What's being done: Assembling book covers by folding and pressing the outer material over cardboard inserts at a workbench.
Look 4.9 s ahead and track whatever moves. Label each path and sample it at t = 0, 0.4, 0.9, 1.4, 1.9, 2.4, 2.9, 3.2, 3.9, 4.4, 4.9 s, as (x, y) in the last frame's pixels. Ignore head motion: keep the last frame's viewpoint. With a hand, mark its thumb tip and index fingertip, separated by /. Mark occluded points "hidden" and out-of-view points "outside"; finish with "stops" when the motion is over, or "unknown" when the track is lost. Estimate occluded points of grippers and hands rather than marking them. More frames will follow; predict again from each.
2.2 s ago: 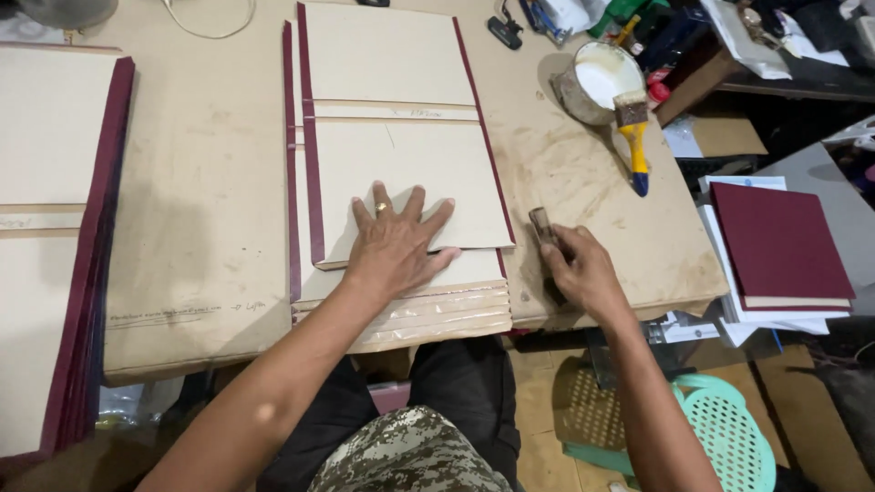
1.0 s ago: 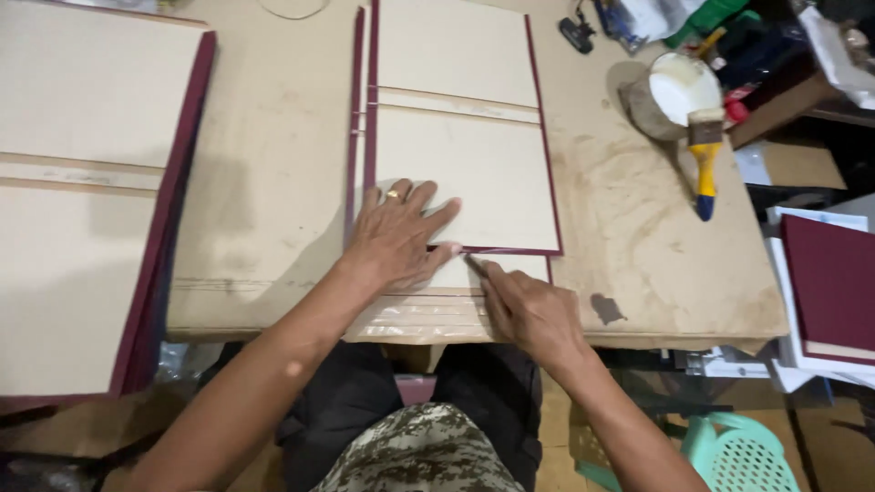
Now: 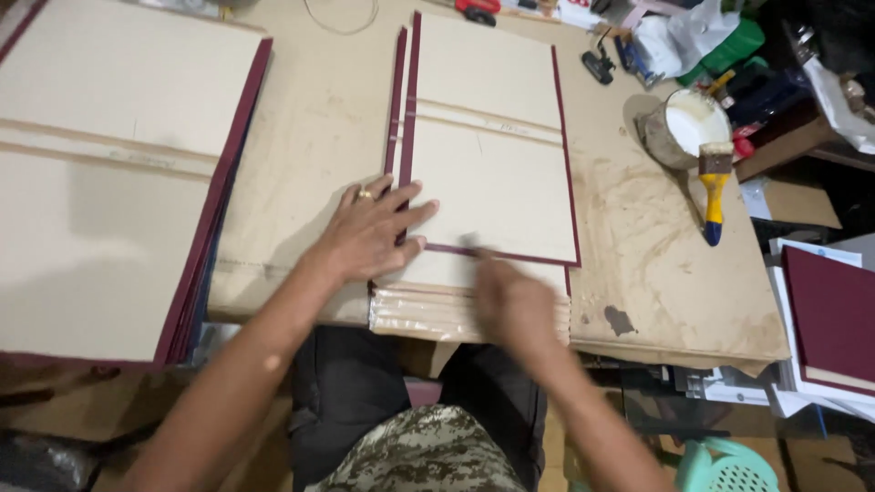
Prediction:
wooden folding stick: (473, 249) (485, 238) (545, 237) (616, 257) (622, 268) (628, 280) stops
maroon book cover with cardboard inserts: (488, 134) (481, 133) (485, 130) (536, 134) (526, 147) (551, 201) (544, 180) (535, 179) (277, 301) (100, 181) (96, 152)
left hand: (422, 244)/(435, 209) (399, 245)/(419, 206) (407, 251)/(421, 205) (410, 250)/(421, 209) (409, 240)/(421, 203) (411, 137)/(416, 107) (393, 94)/(406, 84) (385, 90)/(390, 73) (148, 294)/(33, 273) outside outside
right hand: (471, 275)/(477, 270) (481, 258)/(483, 243) (542, 252)/(549, 239) (605, 270)/(609, 262) (581, 253)/(588, 233) (745, 204)/(748, 189) (575, 150)/(555, 135) (661, 144)/(671, 126) (421, 336)/(382, 312) (256, 293)/(269, 246) (248, 119)/(264, 83)

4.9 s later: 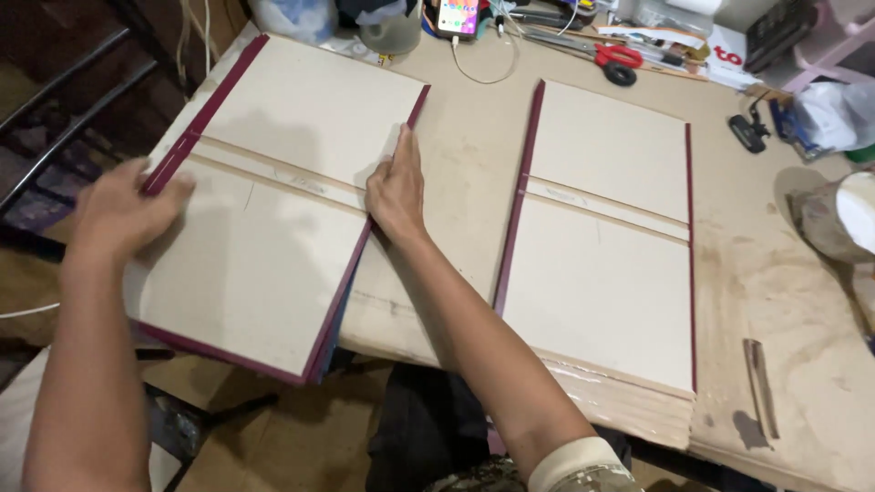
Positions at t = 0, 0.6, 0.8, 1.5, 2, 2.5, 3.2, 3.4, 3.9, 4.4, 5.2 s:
maroon book cover with cardboard inserts: (284, 191) (283, 183) (278, 180) (278, 186) (269, 173) (306, 185) stops
left hand: (186, 177)/(167, 181) (229, 122)/(215, 101) (183, 140)/(168, 166) (90, 315)/(64, 315) (211, 301)/(193, 308) (438, 321)/(436, 285) (509, 300)/(497, 280) (508, 306)/(490, 273) (505, 309)/(487, 271) (509, 302)/(494, 274) (505, 315)/(488, 333)
right hand: (391, 159)/(408, 127) (356, 149)/(390, 119) (340, 210)/(372, 177) (325, 303)/(358, 251) (433, 349)/(421, 288) (728, 384)/(723, 377) (703, 376)/(710, 367) (710, 373)/(718, 362) (708, 387)/(696, 383) (709, 372)/(695, 367) (694, 350)/(715, 321)

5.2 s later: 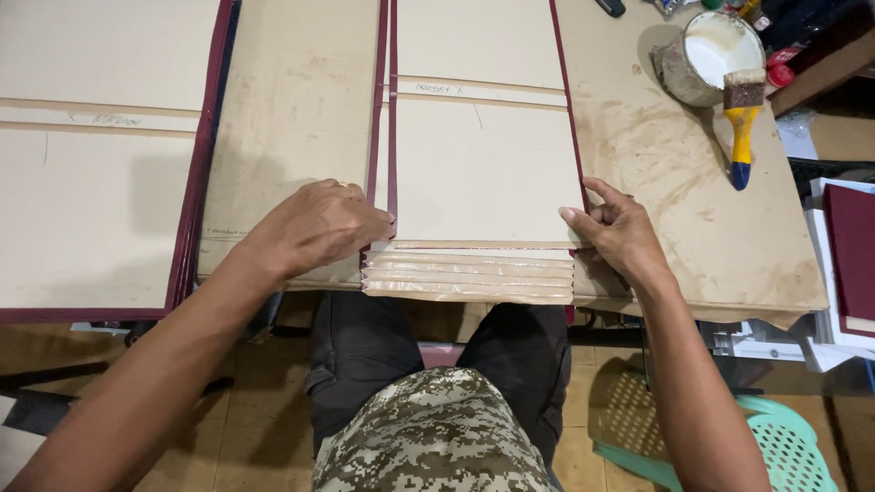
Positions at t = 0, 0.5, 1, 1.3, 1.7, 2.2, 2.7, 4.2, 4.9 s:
wooden folding stick: (628, 215) (628, 215) (628, 215) (628, 215) (628, 215) hidden hidden (525, 212) (490, 221)
maroon book cover with cardboard inserts: (481, 98) (482, 99) (482, 94) (482, 94) (482, 89) (508, 183) (518, 214) (460, 81) (461, 70)
left hand: (367, 217)/(356, 240) (391, 215)/(391, 209) (376, 142)/(357, 111) (388, 149)/(381, 125) (388, 158)/(388, 138) (374, 221)/(349, 229) (364, 160)/(377, 150) (501, 210)/(500, 176) (445, 213)/(438, 163)
right hand: (565, 215)/(583, 185) (573, 200)/(580, 183) (573, 208)/(569, 196) (568, 201)/(560, 186) (570, 204)/(566, 185) (564, 227)/(580, 248) (624, 193)/(622, 192) (536, 233)/(533, 221) (500, 244)/(507, 257)

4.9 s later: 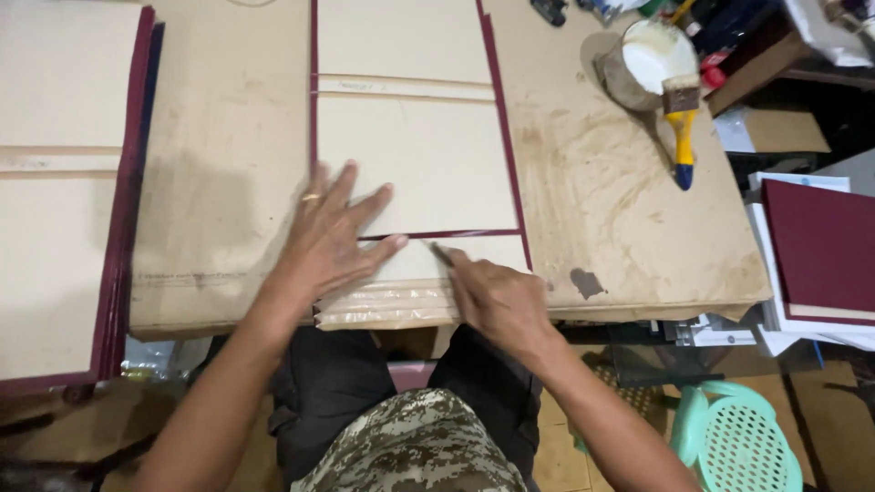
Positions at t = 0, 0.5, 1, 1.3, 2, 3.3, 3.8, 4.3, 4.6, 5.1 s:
wooden folding stick: (442, 254) (446, 219) (442, 215) (322, 243) (386, 225) (588, 253) stops
maroon book cover with cardboard inserts: (407, 96) (404, 104) (398, 106) (395, 104) (393, 104) (299, 164) outside (12, 173) stops
maroon book cover with cardboard inserts: (417, 262) (417, 262) (417, 262) (417, 262) (417, 262) (417, 262) (417, 262) (417, 262) (417, 262) (411, 142)
left hand: (399, 244)/(389, 193) (373, 246)/(376, 205) (332, 245)/(343, 207) (318, 248)/(333, 198) (314, 248)/(334, 199) (168, 249)/(141, 232) outside outside (315, 234)/(307, 211) (317, 229)/(314, 213)
right hand: (457, 273)/(466, 284) (453, 240)/(455, 228) (437, 239)/(438, 217) (369, 272)/(358, 236) (417, 252)/(416, 221) (401, 310)/(407, 277) (424, 317)/(415, 285) (544, 257)/(546, 245) (528, 256)/(533, 245) (526, 251)/(535, 243)

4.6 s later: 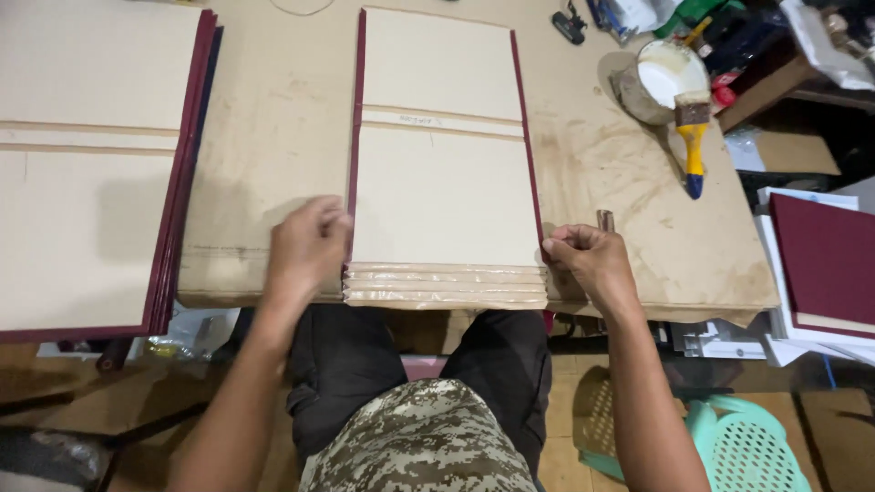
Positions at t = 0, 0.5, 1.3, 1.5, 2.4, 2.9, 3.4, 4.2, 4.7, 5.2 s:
maroon book cover with cardboard inserts: (442, 131) (442, 130) (443, 114) (444, 115) (455, 120) (457, 121) (458, 127) (495, 195) (502, 207) (444, 167)
left hand: (344, 217)/(337, 196) (349, 209)/(345, 195) (349, 209)/(330, 184) (343, 210)/(331, 185) (355, 241)/(343, 255) (360, 249)/(345, 264) (375, 186)/(349, 154) (371, 227)/(323, 250) (336, 210)/(347, 199) (367, 191)/(350, 152)
right hand: (544, 247)/(550, 237) (543, 242)/(552, 235) (544, 258)/(533, 257) (540, 264)/(532, 263) (541, 216)/(557, 189) (537, 216)/(558, 190) (553, 206)/(546, 200) (556, 242)/(565, 224) (575, 234)/(575, 198) (530, 212)/(532, 204)

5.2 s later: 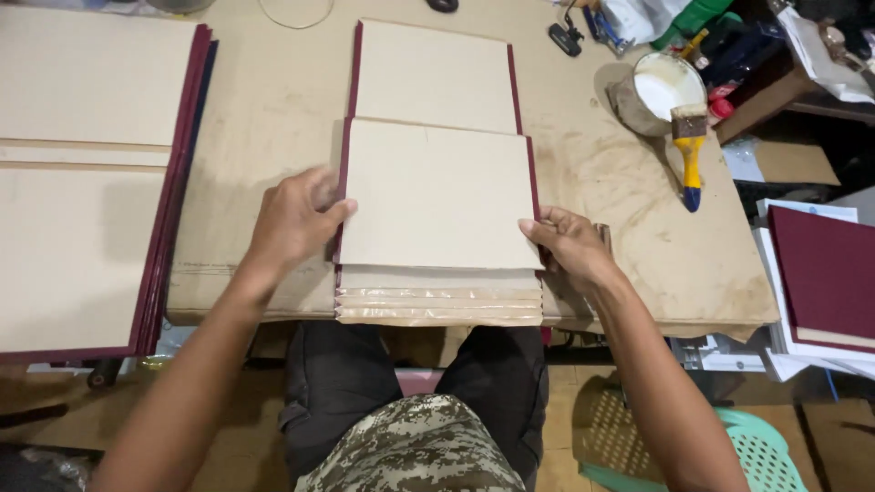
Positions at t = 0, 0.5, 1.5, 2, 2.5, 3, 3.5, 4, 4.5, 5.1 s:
wooden folding stick: (604, 239) (609, 244) (512, 221) (481, 227) (391, 255) (353, 253) (462, 231) (536, 226) (399, 243) (603, 237)
maroon book cover with cardboard inserts: (437, 184) (438, 117) (431, 121) (431, 120) (428, 119) (427, 123) (420, 122) (414, 123) (415, 125) (420, 118)
left hand: (358, 210)/(343, 170) (458, 253)/(462, 217) (463, 250)/(460, 216) (422, 244)/(439, 216) (370, 255)/(387, 215) (348, 257)/(373, 210) (352, 251)/(370, 214) (345, 252)/(365, 212) (342, 251)/(361, 214) (329, 240)/(347, 201)
right hand: (524, 230)/(526, 221) (590, 255)/(615, 233) (516, 246)/(519, 236) (475, 257)/(478, 247) (413, 278)/(411, 264) (374, 278)/(372, 250) (457, 254)/(464, 236) (534, 243)/(534, 231) (403, 269)/(413, 262) (595, 241)/(614, 234)

